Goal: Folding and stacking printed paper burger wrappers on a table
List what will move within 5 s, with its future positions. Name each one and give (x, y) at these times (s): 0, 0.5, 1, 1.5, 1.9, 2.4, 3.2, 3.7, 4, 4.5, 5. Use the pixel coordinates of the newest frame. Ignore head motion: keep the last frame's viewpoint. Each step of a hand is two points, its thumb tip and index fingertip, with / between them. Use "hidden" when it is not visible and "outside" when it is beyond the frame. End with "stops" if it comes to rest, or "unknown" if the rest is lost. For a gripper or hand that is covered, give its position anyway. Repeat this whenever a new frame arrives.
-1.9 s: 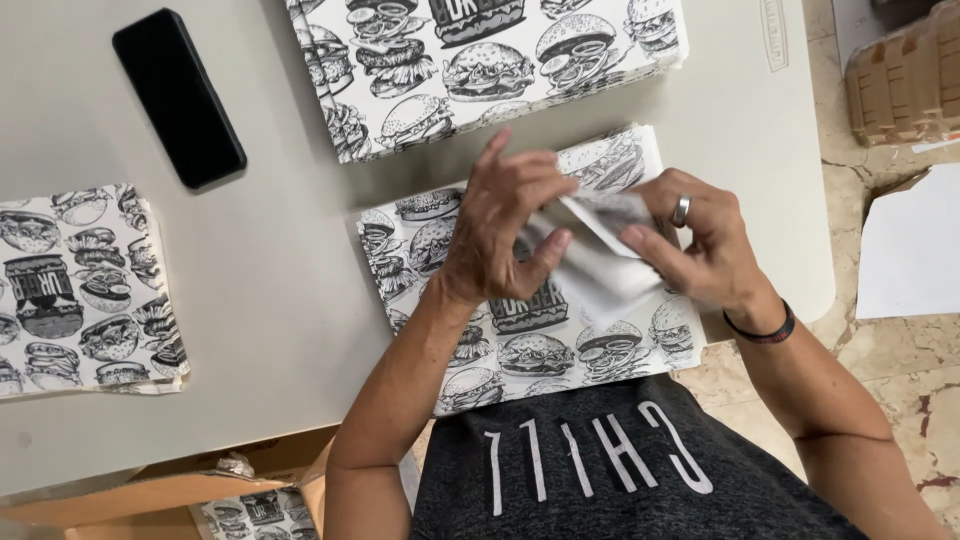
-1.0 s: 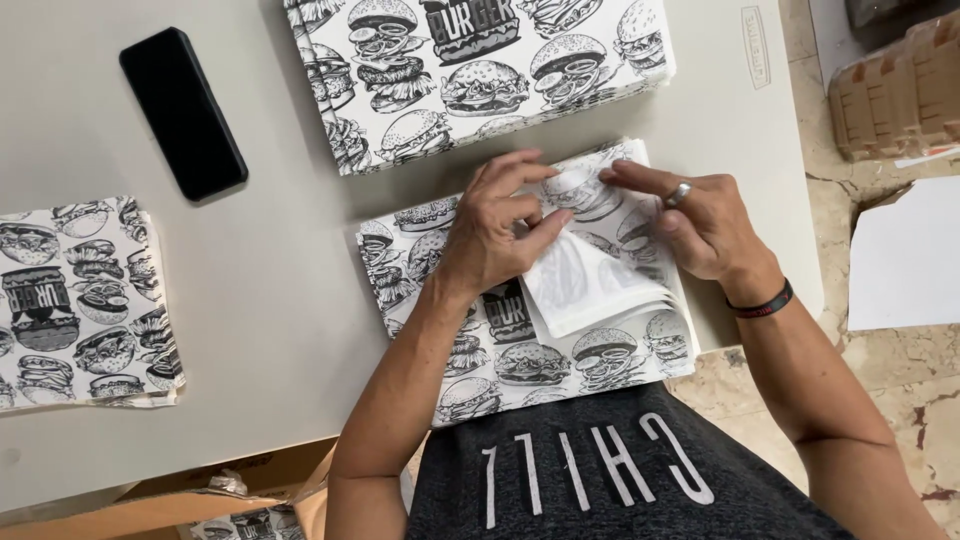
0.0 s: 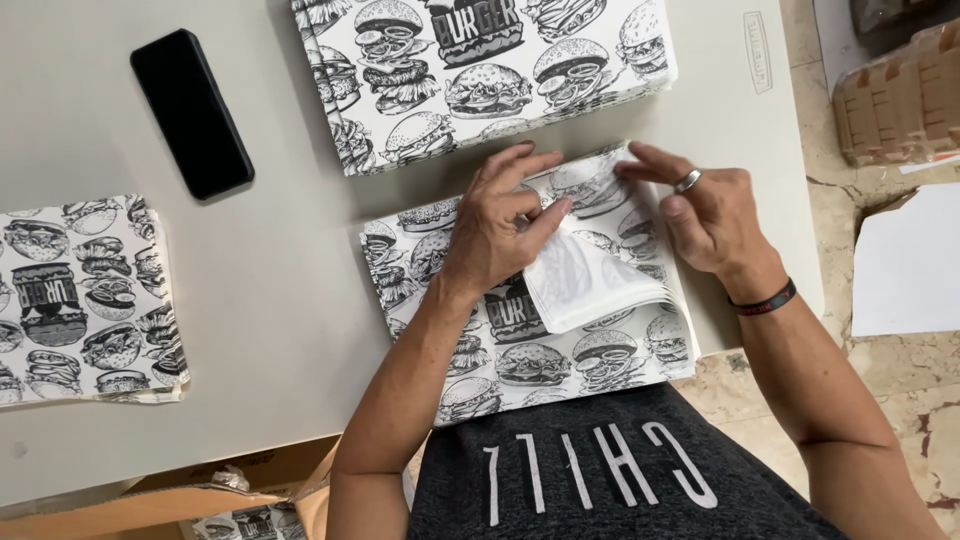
right hand: (670, 205)/(632, 144) (682, 187)/(641, 137) (667, 213)/(618, 152) (684, 192)/(642, 131) (695, 209)/(644, 134) (669, 212)/(621, 143) (663, 217)/(619, 146) (693, 188)/(643, 132) (692, 202)/(640, 135) (667, 203)/(619, 140) (679, 189)/(634, 134)

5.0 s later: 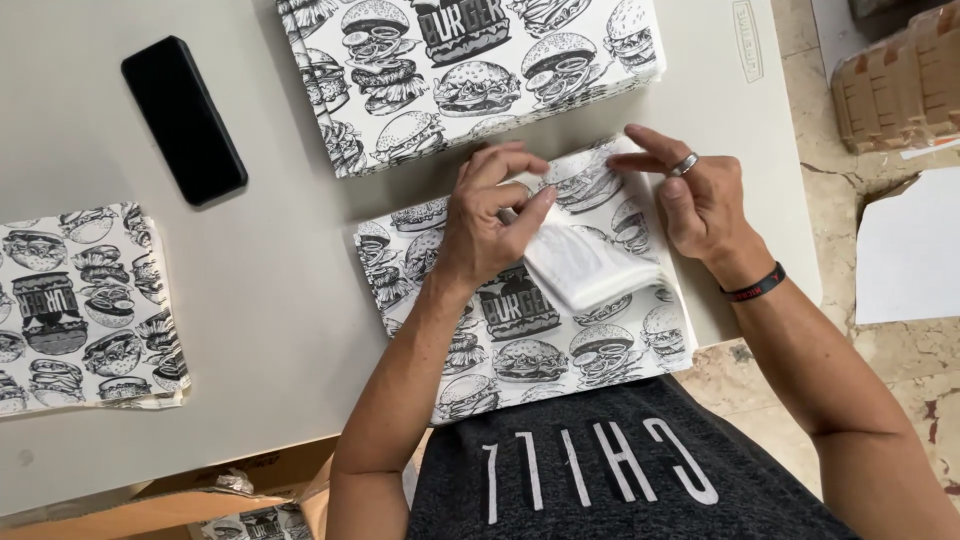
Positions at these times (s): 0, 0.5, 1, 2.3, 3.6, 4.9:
left hand: (554, 193)/(530, 225) (548, 195)/(527, 214) (555, 195)/(526, 224) (552, 189)/(526, 220) (552, 188)/(530, 221) (541, 190)/(528, 203)
right hand: (671, 182)/(625, 127) (687, 179)/(638, 122) (664, 208)/(610, 142) (663, 187)/(616, 137) (665, 198)/(616, 134) (691, 175)/(642, 118)

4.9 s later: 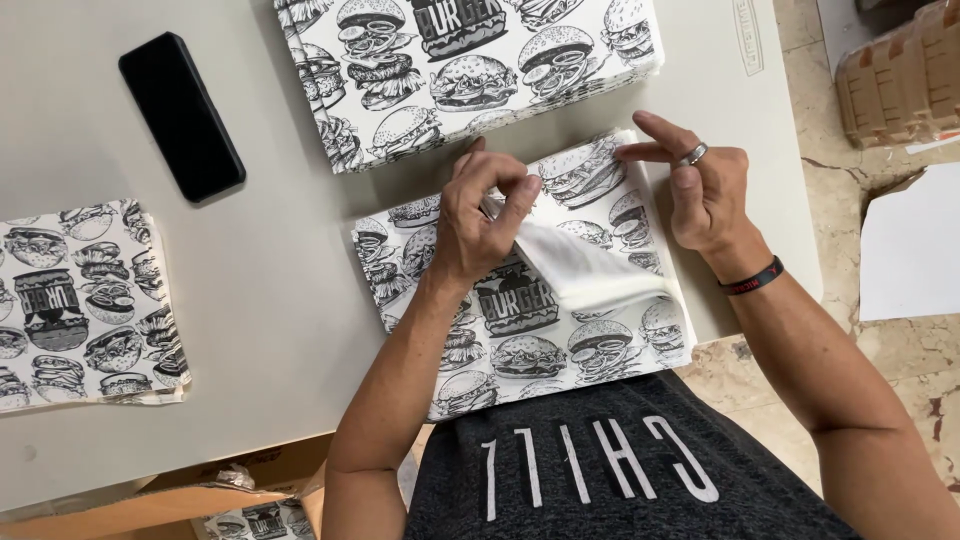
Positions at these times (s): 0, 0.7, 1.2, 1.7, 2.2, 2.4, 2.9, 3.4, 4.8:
bunch of burger-print paper wrappers: (570, 268) (570, 258) (574, 259) (566, 246) (564, 264) (561, 274) (564, 265) stops
left hand: (537, 185)/(523, 198) (542, 183)/(524, 218) (549, 184)/(522, 216) (521, 181)/(536, 206) (516, 196)/(532, 228) (524, 193)/(529, 232) (539, 187)/(522, 219) (541, 178)/(530, 220) (551, 179)/(529, 217)
right hand: (688, 168)/(638, 111) (669, 174)/(621, 118) (659, 205)/(609, 140) (674, 215)/(610, 174) (691, 182)/(616, 157) (672, 161)/(624, 126) (673, 180)/(616, 135) (653, 171)/(605, 132) (657, 175)/(610, 125)

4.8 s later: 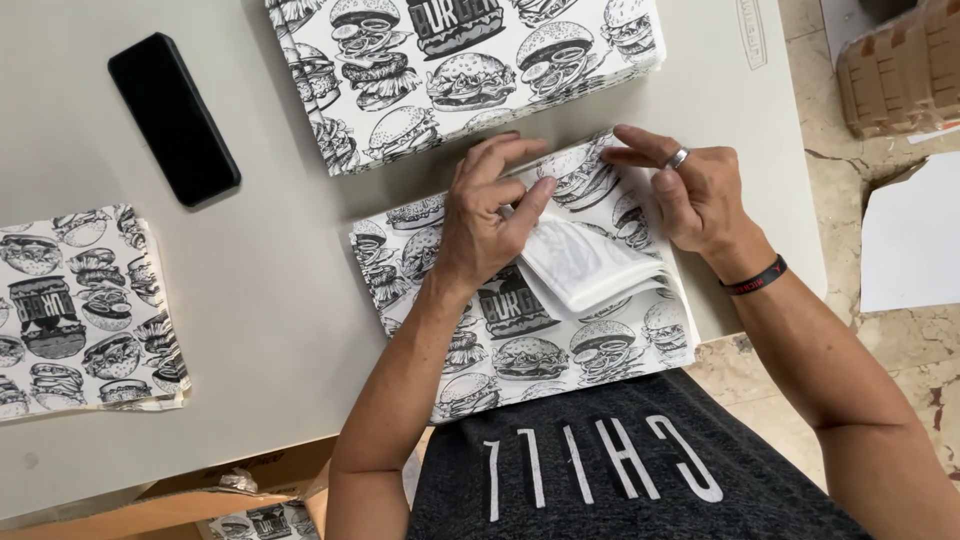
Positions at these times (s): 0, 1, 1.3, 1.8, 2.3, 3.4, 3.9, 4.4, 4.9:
left hand: (553, 180)/(531, 218) (548, 187)/(524, 215) (547, 185)/(530, 219) (545, 186)/(520, 219) (548, 186)/(537, 169) (519, 177)/(528, 221) (509, 180)/(526, 193) (516, 178)/(524, 214) (535, 171)/(526, 221)
right hand: (662, 175)/(613, 125) (694, 165)/(638, 113) (665, 175)/(614, 123) (689, 174)/(639, 130) (613, 220)/(616, 225) (672, 155)/(632, 113) (688, 158)/(649, 110) (684, 175)/(633, 114) (660, 180)/(611, 123)

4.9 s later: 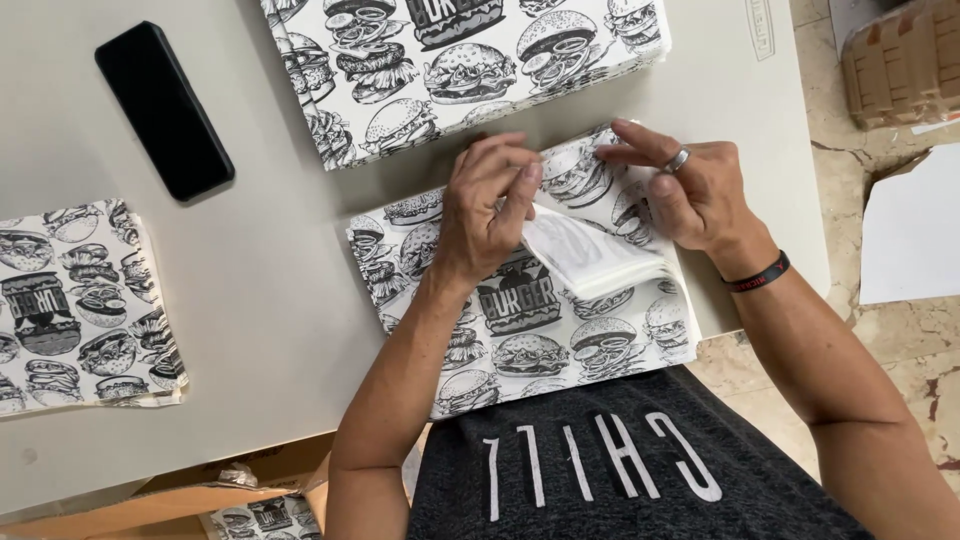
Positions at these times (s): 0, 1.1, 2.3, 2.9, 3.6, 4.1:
left hand: (535, 167)/(526, 218) (513, 166)/(524, 215) (532, 169)/(522, 214) (541, 173)/(527, 210) (541, 168)/(527, 212) (533, 178)/(527, 196)
right hand: (664, 178)/(614, 118) (683, 157)/(635, 104) (709, 155)/(652, 99) (657, 186)/(614, 122) (666, 177)/(619, 114) (697, 156)/(652, 104)

